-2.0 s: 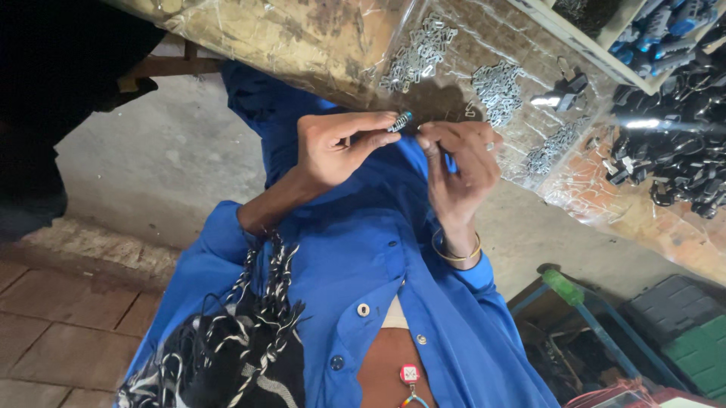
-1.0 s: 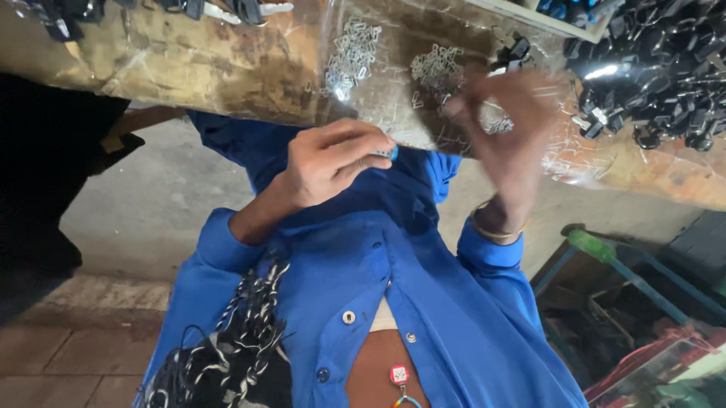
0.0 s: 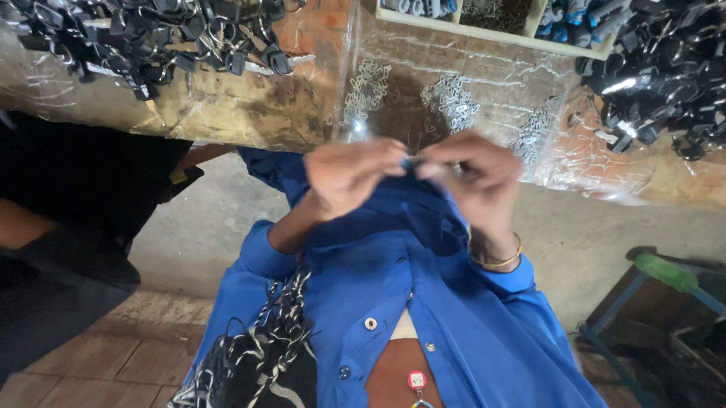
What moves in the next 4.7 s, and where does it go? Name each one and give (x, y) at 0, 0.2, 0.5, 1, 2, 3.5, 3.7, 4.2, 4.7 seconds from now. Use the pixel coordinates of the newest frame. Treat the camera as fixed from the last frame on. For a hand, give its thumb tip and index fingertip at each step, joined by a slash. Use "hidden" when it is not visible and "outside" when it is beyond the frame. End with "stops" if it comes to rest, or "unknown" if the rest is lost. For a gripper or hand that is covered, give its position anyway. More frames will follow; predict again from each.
left hand: (394, 163)/(394, 149) (397, 180)/(396, 166) (393, 226)/(394, 206) (440, 195)/(441, 172) (686, 32)/(682, 24) outside outside outside outside
right hand: (420, 168)/(428, 152) (415, 183)/(421, 168) (549, 118)/(579, 105) (652, 80)/(665, 55) (582, 99)/(606, 78) outside outside outside outside

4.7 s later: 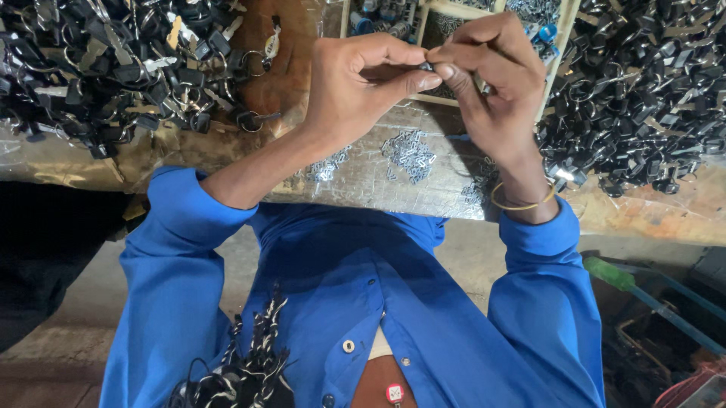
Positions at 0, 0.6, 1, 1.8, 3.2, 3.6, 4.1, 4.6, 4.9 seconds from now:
small metal lock cylinder with blue cap: (428, 66) (440, 58) (440, 58) (432, 63) (433, 65) (436, 65) (433, 66) (434, 66) (439, 62)
right hand: (440, 63)/(441, 52) (446, 66)/(441, 56) (468, 63)/(463, 55) (439, 55)/(447, 51) (450, 65)/(458, 58) (457, 61)/(452, 50) (444, 61)/(439, 55) (444, 67)/(441, 50) (469, 46)/(469, 40)

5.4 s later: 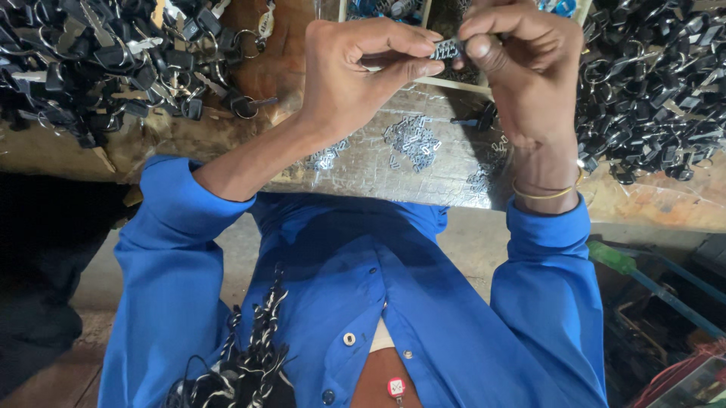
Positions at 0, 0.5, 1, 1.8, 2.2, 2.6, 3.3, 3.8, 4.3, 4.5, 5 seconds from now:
small metal lock cylinder with blue cap: (446, 50) (441, 47) (439, 46) (439, 43) (439, 52) (419, 115) (361, 230) (358, 220) (357, 222) (353, 224) (349, 221)
black-headed keys on a ring: (484, 119) (484, 119) (484, 119) (484, 119) (484, 119) (472, 151) (459, 144) stops
left hand: (432, 61)/(431, 45) (431, 57)/(431, 41) (431, 56)/(430, 40) (427, 52)/(427, 39) (424, 66)/(419, 54) (401, 129)/(394, 113) (353, 239)/(349, 227) (354, 231)/(345, 221) (351, 232)/(345, 220) (348, 233)/(343, 223) (344, 231)/(337, 221)
right hand: (467, 46)/(472, 35) (455, 42)/(458, 36) (453, 41)/(452, 33) (453, 34)/(448, 23) (529, 83)/(524, 62) (468, 181)/(475, 167) (424, 233)/(435, 224) (420, 237)/(422, 232) (368, 230)/(373, 226) (363, 232)/(362, 224) (369, 240)/(370, 236)

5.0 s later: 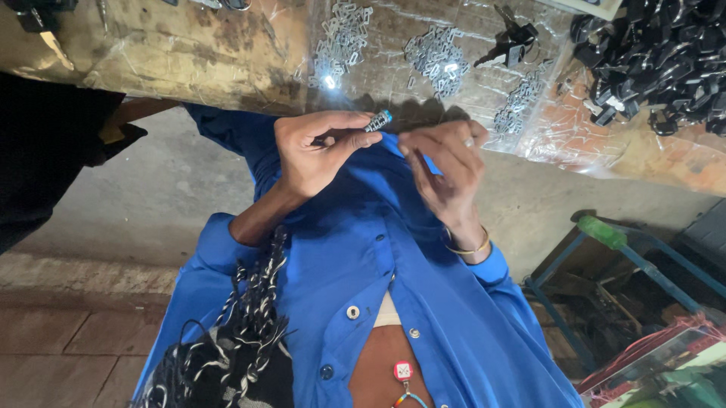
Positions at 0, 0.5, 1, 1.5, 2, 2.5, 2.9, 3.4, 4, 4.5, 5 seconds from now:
right hand: (402, 146)/(404, 138) (387, 133)/(402, 115) (394, 152)/(401, 145) (390, 139)/(396, 121) (416, 140)/(426, 120) (404, 144)/(409, 142) (390, 145)/(399, 142) (460, 149)/(479, 134) (454, 130)/(458, 125) (390, 144)/(401, 126) (414, 146)/(432, 121)

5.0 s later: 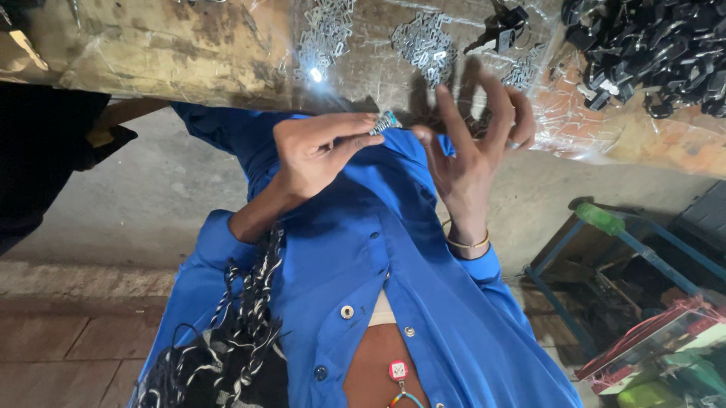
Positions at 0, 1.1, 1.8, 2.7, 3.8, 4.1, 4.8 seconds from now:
small metal lock cylinder with blue cap: (382, 124) (390, 142) (386, 140) hidden hidden hidden hidden
black-headed keys on a ring: (503, 28) (503, 28) (510, 178) hidden hidden hidden hidden
black-headed keys on a ring: hidden hidden hidden hidden (516, 35) (539, 25) (539, 25)
left hand: (370, 136)/(366, 120) (373, 153)/(375, 143) (383, 145)/(381, 127) (385, 200)/(381, 173) outside outside outside
right hand: (412, 136)/(430, 109) (380, 155)/(393, 129) (506, 125)/(526, 112) outside (516, 57)/(541, 25) outside outside

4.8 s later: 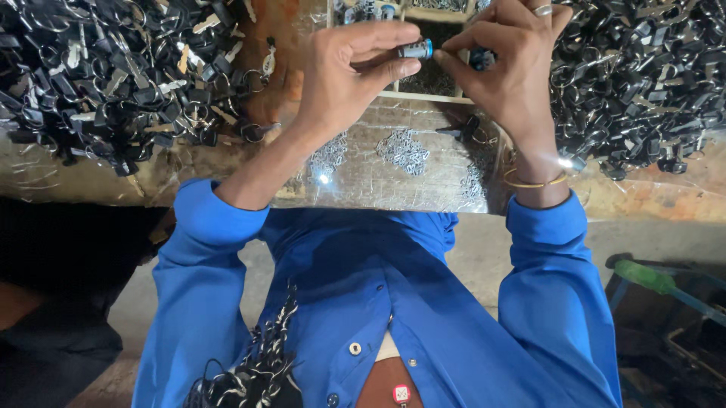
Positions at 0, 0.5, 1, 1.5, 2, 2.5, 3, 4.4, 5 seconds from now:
small metal lock cylinder with blue cap: (415, 50) (421, 38) (427, 38) (426, 41) (426, 44) (427, 40) stops
left hand: (413, 64)/(413, 28) (413, 53)/(413, 24) (418, 58)/(415, 35) stops
right hand: (452, 63)/(453, 52) (449, 40)/(452, 31) (443, 43)/(448, 29) (443, 40)/(441, 28) (438, 45)/(439, 36) (440, 41)/(441, 30) (435, 39)/(435, 30) (437, 34)/(443, 33) (443, 29)/(449, 26)

